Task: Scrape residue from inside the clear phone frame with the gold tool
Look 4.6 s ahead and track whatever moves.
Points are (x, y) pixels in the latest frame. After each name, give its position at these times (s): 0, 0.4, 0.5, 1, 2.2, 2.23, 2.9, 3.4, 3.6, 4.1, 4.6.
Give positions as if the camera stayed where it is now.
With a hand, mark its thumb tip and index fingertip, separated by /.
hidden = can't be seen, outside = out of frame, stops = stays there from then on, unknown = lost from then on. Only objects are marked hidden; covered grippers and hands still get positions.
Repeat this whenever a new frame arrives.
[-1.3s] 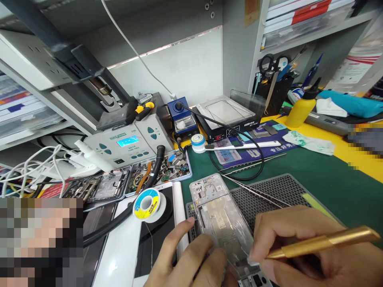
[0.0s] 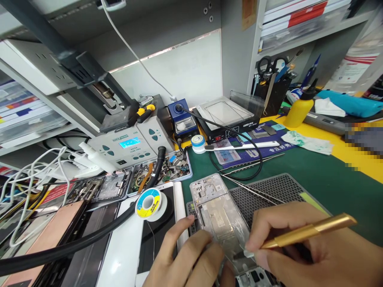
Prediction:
gold-handled scraper knife: hidden (292, 239) (289, 237) (279, 215) (289, 212) (288, 212) (286, 206) (282, 205) (282, 204) (294, 208) (309, 219)

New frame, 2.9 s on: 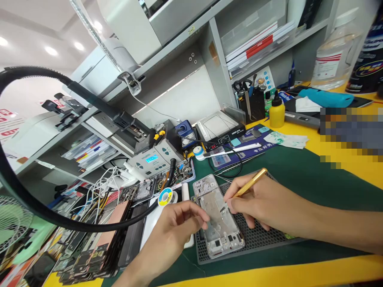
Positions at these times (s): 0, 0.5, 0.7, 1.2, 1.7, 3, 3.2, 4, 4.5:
gold-handled scraper knife: (244, 189) (243, 189) (244, 188) (238, 187) (238, 190) (240, 195) (240, 196) (241, 195) (245, 202)
left hand: (208, 218)/(210, 224) (211, 212)/(209, 221) (209, 211)/(206, 224) (211, 218)/(214, 224) (210, 231)/(209, 226) (208, 229)/(206, 228) (207, 228)/(206, 227) (202, 228)/(209, 226) (205, 235)/(216, 231)
right hand: (227, 206)/(229, 207) (226, 205)/(229, 205) (226, 207)/(230, 205) (214, 195)/(222, 205) (215, 206)/(229, 212) (220, 218)/(227, 216) (220, 220)/(226, 217) (221, 216)/(226, 215) (234, 227)/(236, 226)

